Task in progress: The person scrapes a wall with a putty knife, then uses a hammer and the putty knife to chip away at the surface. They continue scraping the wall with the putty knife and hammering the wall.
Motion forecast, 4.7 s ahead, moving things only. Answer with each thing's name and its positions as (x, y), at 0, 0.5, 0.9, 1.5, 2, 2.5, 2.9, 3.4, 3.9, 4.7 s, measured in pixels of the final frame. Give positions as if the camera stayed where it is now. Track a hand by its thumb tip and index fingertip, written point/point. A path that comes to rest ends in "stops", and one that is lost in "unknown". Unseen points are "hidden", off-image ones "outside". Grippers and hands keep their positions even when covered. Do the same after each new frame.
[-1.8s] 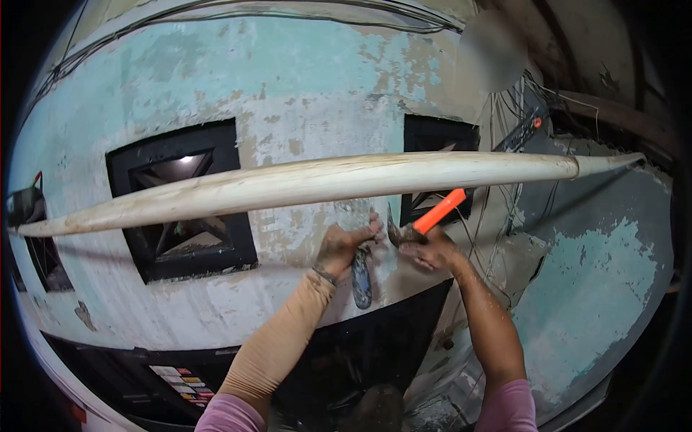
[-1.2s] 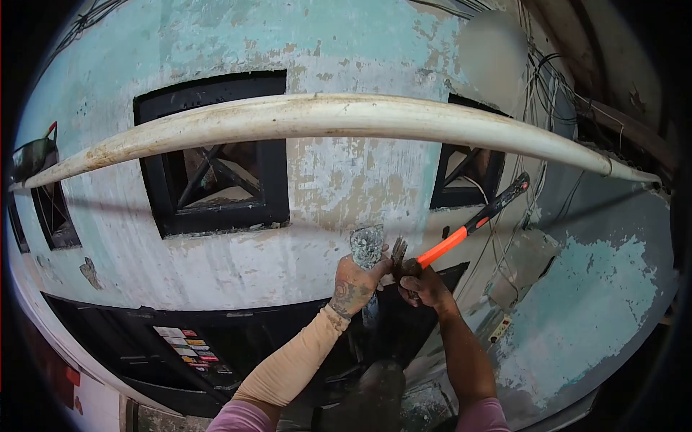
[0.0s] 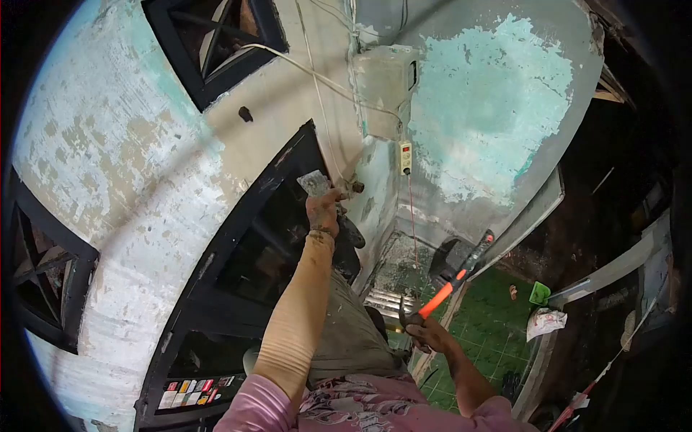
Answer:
putty knife with blue-gray handle: (330, 205) (275, 295) (259, 323) (342, 297) (282, 286) (285, 296) (280, 297) (278, 292) (201, 218) (128, 29)
claw hammer with orange and black handle: (446, 289) (375, 273) (318, 303) (388, 306) (429, 379) (409, 356) (407, 348) hidden hidden hidden
left hand: (336, 192)/(332, 188) (288, 283)/(287, 277) (267, 310)/(266, 304) (339, 259)/(344, 263) (294, 264)/(298, 263) (299, 276)/(303, 273) (291, 281)/(297, 276) (277, 290)/(295, 286) (174, 182)/(206, 176) (100, 289)/(93, 271)
right hand: (408, 328)/(411, 335) (363, 329)/(380, 332) (355, 355)/(374, 344) (436, 330)/(433, 329) (457, 378)/(464, 371) (388, 380)/(394, 375) (391, 378)/(394, 374) (401, 368)/(405, 365) (300, 254)/(300, 216) (127, 37)/(130, 17)

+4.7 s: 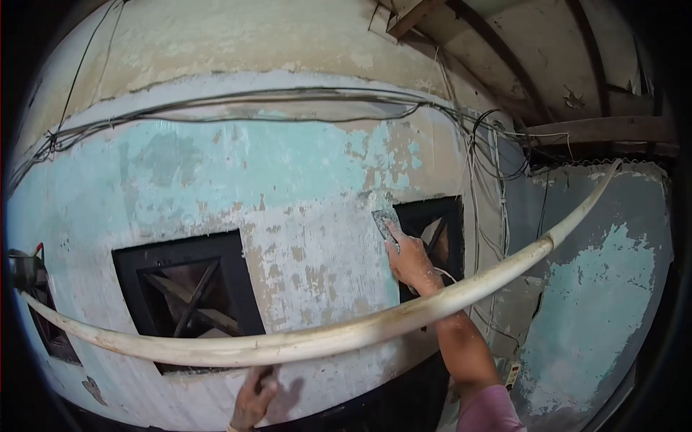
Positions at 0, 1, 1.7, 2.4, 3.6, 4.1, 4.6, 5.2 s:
putty knife with blue-gray handle: (389, 231) (379, 224) (382, 183) (378, 199) outside outside outside (419, 297)
left hand: (276, 386)/(270, 369) (233, 422)/(224, 401) (214, 407)/(170, 355) (195, 404)/(141, 358) unknown
right hand: (389, 240)/(390, 220) (382, 233)/(378, 213) (380, 194)/(383, 174) (386, 213)/(384, 193) outside outside outside (409, 295)/(406, 279)

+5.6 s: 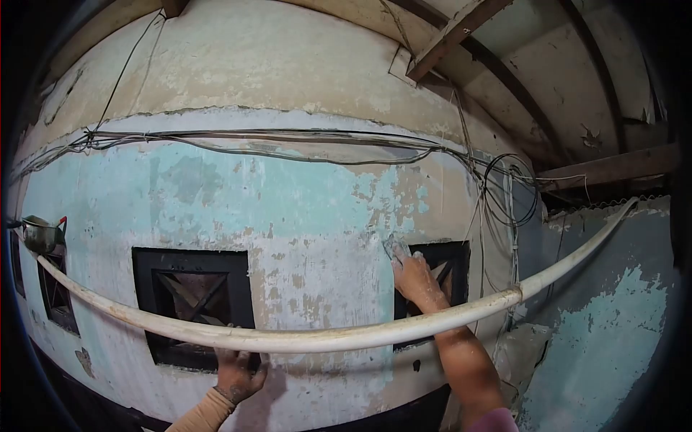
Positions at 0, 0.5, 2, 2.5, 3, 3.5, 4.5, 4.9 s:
putty knife with blue-gray handle: (398, 254) (380, 233) (376, 200) (368, 186) (387, 171) (388, 177) (386, 181) (409, 206)
left hand: (265, 367)/(258, 340) (283, 344)/(274, 316) (258, 356)/(245, 331) (251, 357)/(235, 330) (240, 358)/(224, 330) (239, 360)/(225, 336) (242, 363)/(227, 339) (273, 358)/(261, 328)
right hand: (396, 261)/(399, 246) (380, 243)/(383, 229) (374, 208)/(377, 196) (364, 198)/(369, 187) (381, 182)/(386, 175) (384, 183)/(389, 175) (382, 191)/(387, 187) (404, 215)/(409, 212)

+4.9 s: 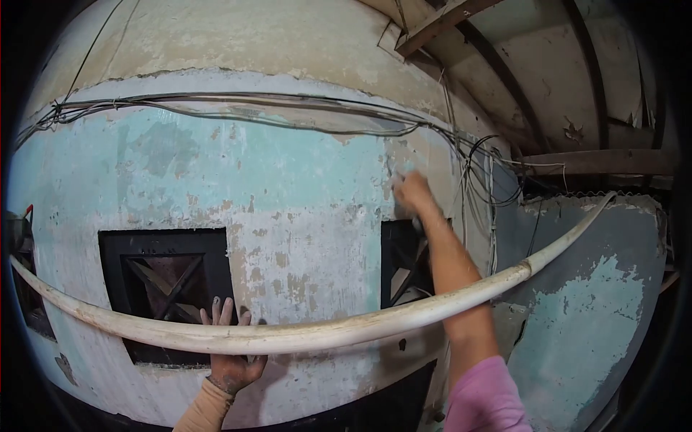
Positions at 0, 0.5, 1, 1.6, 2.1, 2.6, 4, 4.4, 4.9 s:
putty knife with blue-gray handle: (397, 180) (401, 158) (397, 177) (402, 185) (393, 215) (406, 181) (390, 199) (409, 189) (412, 187)
left hand: (262, 349)/(247, 315) (270, 354)/(256, 326) (230, 366)/(216, 343) (231, 368)/(213, 344) (232, 367)/(215, 342) (233, 364)/(221, 344) (232, 369)/(219, 348) (229, 367)/(211, 341) (232, 367)/(218, 340)
right hand: (392, 189)/(396, 186) (396, 170)/(401, 166) (392, 178)/(396, 174) (398, 189)/(402, 184) (393, 218)/(395, 208) (401, 187)/(404, 183) (388, 202)/(389, 191) (404, 201)/(406, 195) (408, 192)/(411, 191)

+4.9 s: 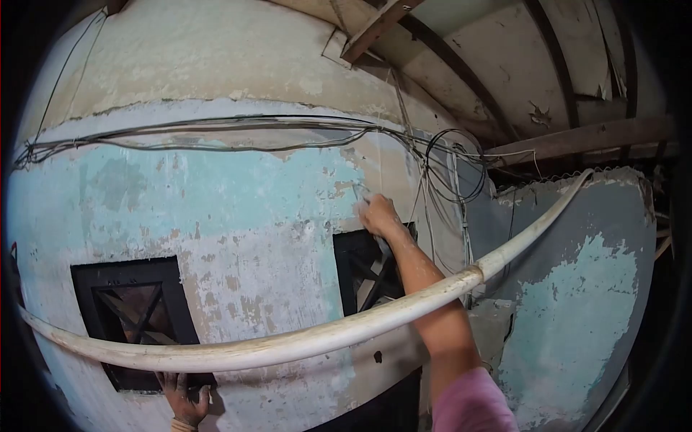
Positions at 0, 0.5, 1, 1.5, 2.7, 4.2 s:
putty knife with blue-gray handle: (363, 195) (366, 234) (375, 185) (353, 251) (349, 237) (383, 227)
left hand: (202, 390)/(184, 365) (201, 390)/(185, 367) (204, 388)/(188, 364) (205, 389)/(189, 364) (206, 393)/(188, 366) (257, 392)/(241, 361)
right hand: (359, 201)/(364, 199) (363, 243)/(364, 231) (373, 199)/(375, 197) (346, 263)/(347, 250) (336, 240)/(339, 235) (362, 241)/(365, 225)

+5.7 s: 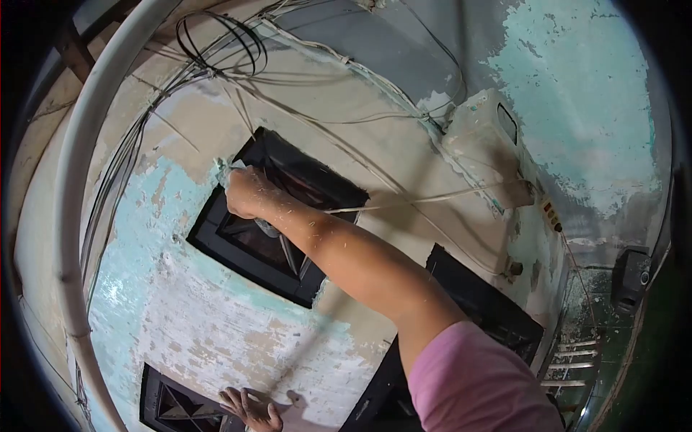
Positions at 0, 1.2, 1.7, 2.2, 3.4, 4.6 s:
putty knife with blue-gray handle: (229, 175) (229, 139) (210, 156) (193, 150) (195, 159) (352, 359)
left hand: (271, 403)/(242, 387) (273, 401)/(243, 387) (272, 402)/(242, 388) (267, 404)/(239, 390) (262, 413)/(237, 397) (273, 421)/(244, 409)
right hand: (239, 189)/(239, 182) (220, 173)/(221, 167) (217, 184)/(218, 178) (196, 170)/(197, 163) (192, 170)/(192, 160) (341, 358)/(351, 360)

